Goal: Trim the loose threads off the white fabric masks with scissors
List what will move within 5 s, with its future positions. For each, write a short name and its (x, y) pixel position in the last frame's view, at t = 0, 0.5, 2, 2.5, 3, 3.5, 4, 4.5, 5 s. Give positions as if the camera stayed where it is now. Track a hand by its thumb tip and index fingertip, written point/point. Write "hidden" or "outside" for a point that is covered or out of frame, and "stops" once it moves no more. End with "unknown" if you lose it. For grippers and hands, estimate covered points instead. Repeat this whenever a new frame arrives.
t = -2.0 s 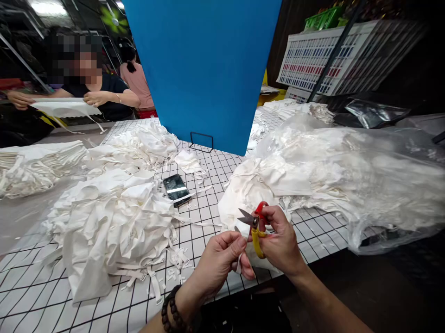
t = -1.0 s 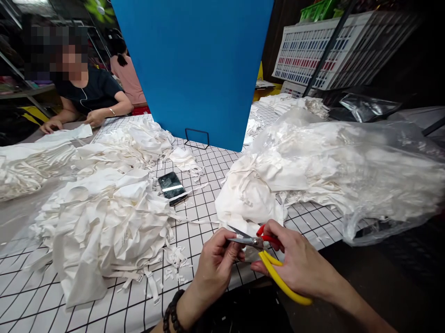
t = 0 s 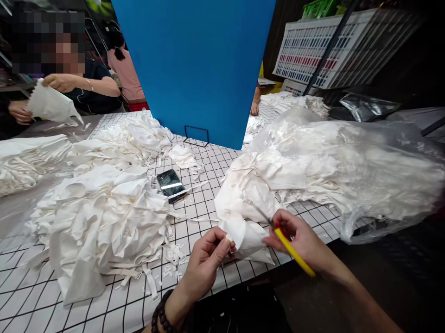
red and yellow scissors: (282, 237) (229, 236) (222, 199) (244, 245) (241, 255) (250, 256) (230, 265) (228, 250) (211, 257)
white fabric mask: (243, 238) (209, 262) (162, 285) (179, 252) (181, 251) (183, 244) (176, 251) (174, 251) (169, 246)
left hand: (229, 241)/(232, 249) (162, 277)/(167, 291) (1, 316)/(28, 301) (180, 174)/(176, 182) (202, 265)/(225, 293) (182, 237)/(189, 242) (209, 254)/(220, 262) (207, 257)/(214, 265) (193, 256)/(199, 268)
right hand: (263, 240)/(277, 232) (229, 241)/(227, 232) (217, 218)/(218, 205) (232, 247)/(230, 254) (224, 255)/(225, 264) (229, 260)/(230, 260) (207, 268)/(214, 265) (210, 257)/(214, 244) (197, 263)/(201, 245)

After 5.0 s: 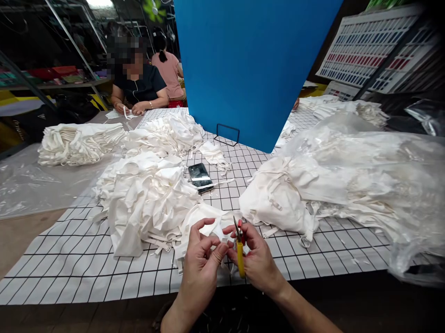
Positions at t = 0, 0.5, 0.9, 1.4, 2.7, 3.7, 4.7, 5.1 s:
red and yellow scissors: (240, 247) (244, 245) (246, 251) (260, 258) (259, 260) (277, 199) (288, 207) (274, 165)
white fabric mask: (203, 228) (203, 227) (204, 225) (206, 228) (204, 229) (152, 178) hidden hidden
left hand: (225, 241)/(229, 253) (225, 239)/(232, 249) (229, 240)/(235, 248) (227, 242)/(228, 255) (230, 240)/(233, 253) (158, 163)/(136, 155) (259, 222)/(262, 223) (241, 180)/(241, 178)
right hand: (226, 249)/(230, 234) (227, 248)/(232, 234) (236, 247)/(239, 238) (246, 273)/(256, 251) (245, 268)/(261, 262) (273, 202)/(276, 198) (284, 210)/(281, 197) (273, 169)/(272, 163)

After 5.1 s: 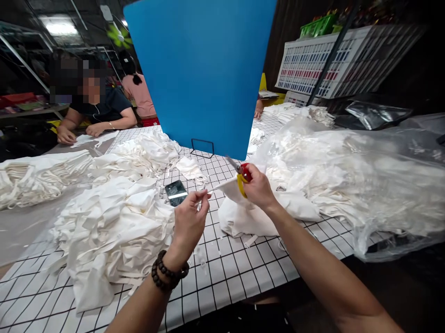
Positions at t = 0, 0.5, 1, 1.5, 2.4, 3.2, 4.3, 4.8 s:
red and yellow scissors: (241, 176) (248, 215) (246, 225) (253, 224) (251, 252) (261, 266) (264, 266) (232, 195)
white fabric mask: (235, 202) (230, 214) (228, 219) (230, 222) (227, 219) (228, 221) (228, 221) (219, 227)
left hand: (210, 197)/(210, 195) (225, 236)/(235, 237) (227, 245)/(241, 245) (236, 256)/(244, 252) (229, 247)/(237, 252) (234, 252)/(240, 263) (230, 255)/(237, 265) (202, 259)/(208, 272)
right hand: (240, 180)/(239, 174) (242, 217)/(243, 210) (242, 229)/(239, 216) (246, 227)/(248, 215) (239, 253)/(242, 247) (247, 280)/(255, 259) (253, 274)/(268, 267) (237, 198)/(237, 194)

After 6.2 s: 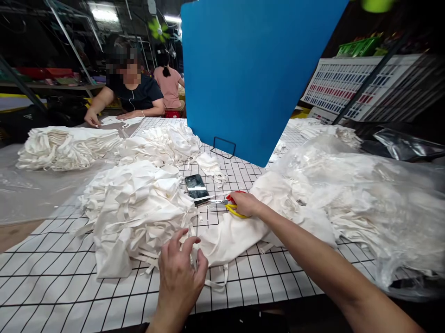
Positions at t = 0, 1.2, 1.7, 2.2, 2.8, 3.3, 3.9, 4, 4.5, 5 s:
red and yellow scissors: (230, 205) (406, 296) (376, 278) (355, 265) (273, 261) (267, 259) (271, 264) (271, 264) (272, 265) (295, 225)
white fabric mask: (226, 238) (218, 244) (215, 242) (215, 240) (212, 240) (212, 241) (212, 242) (212, 242) (213, 242) (218, 230)
left hand: (203, 253)/(204, 245) (237, 230)/(241, 233) (239, 234)/(240, 235) (232, 236)/(234, 243) (234, 234)/(239, 238) (241, 245)/(246, 251) (243, 248)/(248, 257) (243, 248)/(248, 258) (243, 249)/(248, 261) (212, 231)/(208, 225)
right hand: (231, 207)/(230, 201) (338, 298)/(338, 310) unknown

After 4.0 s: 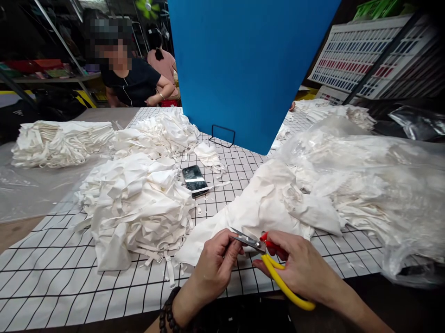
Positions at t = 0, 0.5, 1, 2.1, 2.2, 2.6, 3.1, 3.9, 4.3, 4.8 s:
red and yellow scissors: (270, 256) (271, 257) (297, 215) (305, 211) (293, 208) (308, 201) (252, 182) (267, 296) (281, 307) (244, 238)
white fabric mask: (207, 236) (208, 236) (214, 223) hidden hidden hidden hidden hidden hidden hidden
white fabric mask: hidden hidden (266, 198) (273, 205) (269, 204) (262, 214) (238, 236) (229, 232) (228, 234) (224, 237)
left hand: (239, 242)/(245, 252) (240, 243)/(245, 254) (208, 224)/(204, 218) (267, 192)/(256, 191) (265, 186)/(257, 187) (227, 209)/(230, 198) (233, 233)/(228, 242) (242, 223)/(249, 227) (238, 241)/(243, 238) (240, 251)/(245, 255)
right hand: (262, 261)/(272, 258) (261, 260)/(275, 259) (284, 215)/(287, 211) (290, 212)/(295, 206) (288, 211)/(294, 205) (300, 204)/(305, 197) (251, 188)/(251, 178) (268, 282)/(265, 290) (285, 319)/(287, 315) (243, 243)/(237, 233)

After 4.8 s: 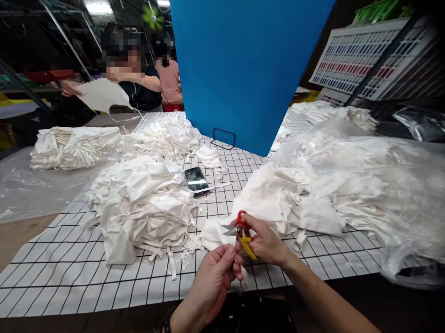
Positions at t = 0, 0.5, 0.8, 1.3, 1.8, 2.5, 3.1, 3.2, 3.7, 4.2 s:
red and yellow scissors: (242, 234) (237, 236) (258, 235) (258, 252) (258, 256) (258, 259) (248, 227) (238, 220) (285, 190) (280, 244)
white fabric mask: (222, 233) (219, 231) (222, 233) (223, 232) (222, 231) (224, 233) (226, 243) (224, 245) (202, 217) (225, 256)
left hand: (237, 246)/(242, 250) (220, 237)/(220, 238) (225, 237)/(230, 241) (230, 244)/(235, 251) (230, 245)/(234, 256) (230, 248)/(238, 258) (209, 264)/(214, 280) (202, 267)/(205, 284) (119, 168)/(117, 199) (234, 196)/(232, 200)
right hand: (241, 239)/(235, 229) (228, 237)/(233, 234) (246, 239)/(255, 236) (249, 260)/(252, 245) (248, 263)/(259, 253) (247, 266)/(262, 261) (244, 228)/(243, 222) (238, 223)/(238, 219) (269, 202)/(275, 195) (256, 243)/(267, 242)

